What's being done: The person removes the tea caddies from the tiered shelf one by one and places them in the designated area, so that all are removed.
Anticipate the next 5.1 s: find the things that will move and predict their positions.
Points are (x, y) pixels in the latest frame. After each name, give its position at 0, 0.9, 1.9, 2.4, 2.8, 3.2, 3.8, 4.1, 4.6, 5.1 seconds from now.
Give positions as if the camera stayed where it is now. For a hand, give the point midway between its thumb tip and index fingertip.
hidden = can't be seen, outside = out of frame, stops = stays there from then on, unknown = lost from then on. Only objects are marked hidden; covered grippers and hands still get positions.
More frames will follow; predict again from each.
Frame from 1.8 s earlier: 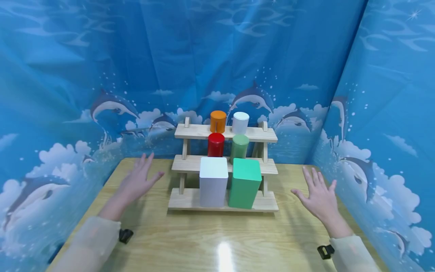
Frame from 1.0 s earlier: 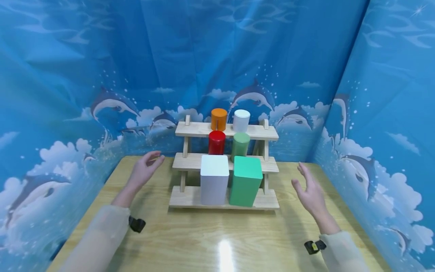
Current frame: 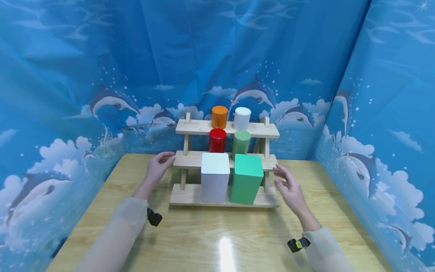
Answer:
green rectangular tea caddy: (247, 178) (247, 178) (247, 178) (248, 183) (252, 187) (252, 191) (250, 195) (246, 202) (235, 207) (219, 209)
right hand: (275, 172) (262, 170) (255, 169) (257, 177) (261, 182) (261, 188) (260, 196) (256, 201) (244, 207) (228, 208)

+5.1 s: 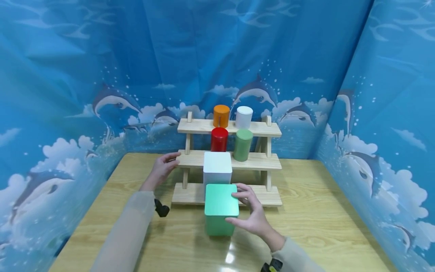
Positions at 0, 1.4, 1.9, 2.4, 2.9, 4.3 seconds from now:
green rectangular tea caddy: (222, 209) (191, 208) (186, 212) stops
right hand: (230, 207) (199, 206) (193, 209) (192, 210) (197, 208) (231, 187)

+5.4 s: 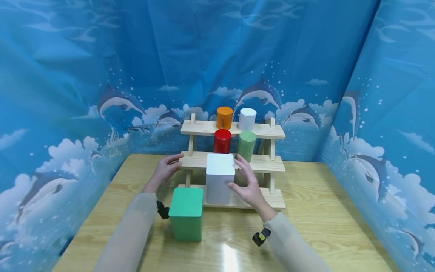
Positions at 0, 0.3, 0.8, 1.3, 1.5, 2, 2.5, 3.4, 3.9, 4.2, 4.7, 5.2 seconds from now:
white rectangular tea caddy: (220, 178) (220, 178) (219, 177) (220, 177) (219, 177) (221, 179) (225, 181) (228, 195) (226, 204) (223, 208) (220, 212) (219, 212)
right hand: (231, 173) (227, 173) (222, 172) (223, 173) (222, 174) (223, 176) (229, 179) (232, 194) (231, 204) (229, 209) (225, 212) (225, 213)

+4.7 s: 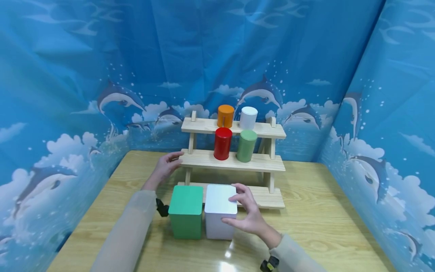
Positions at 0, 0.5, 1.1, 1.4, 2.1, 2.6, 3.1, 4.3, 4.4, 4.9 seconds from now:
right hand: (226, 211) (225, 212) (234, 203) (239, 200) (249, 182) (253, 163) (253, 152) (244, 140) (244, 140) (245, 143)

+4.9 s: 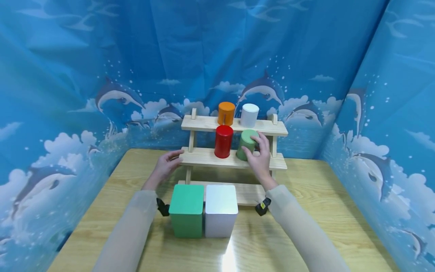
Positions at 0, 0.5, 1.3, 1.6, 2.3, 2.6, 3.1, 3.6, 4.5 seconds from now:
light green cylindrical tea caddy: (247, 145) (252, 150) (256, 163) (257, 171) (258, 194) (255, 202) (249, 214) (248, 217) (247, 217)
right hand: (246, 141) (253, 148) (258, 163) (260, 172) (261, 196) (258, 204) (253, 216) stops

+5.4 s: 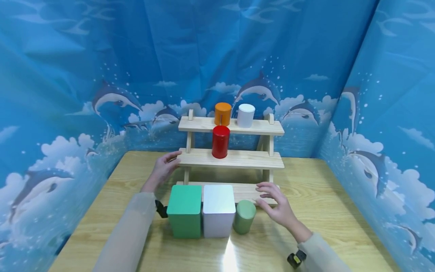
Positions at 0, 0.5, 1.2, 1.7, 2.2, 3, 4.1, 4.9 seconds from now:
right hand: (257, 197) (254, 184) (247, 169) (245, 162) (238, 150) (227, 134) (220, 138) (223, 141)

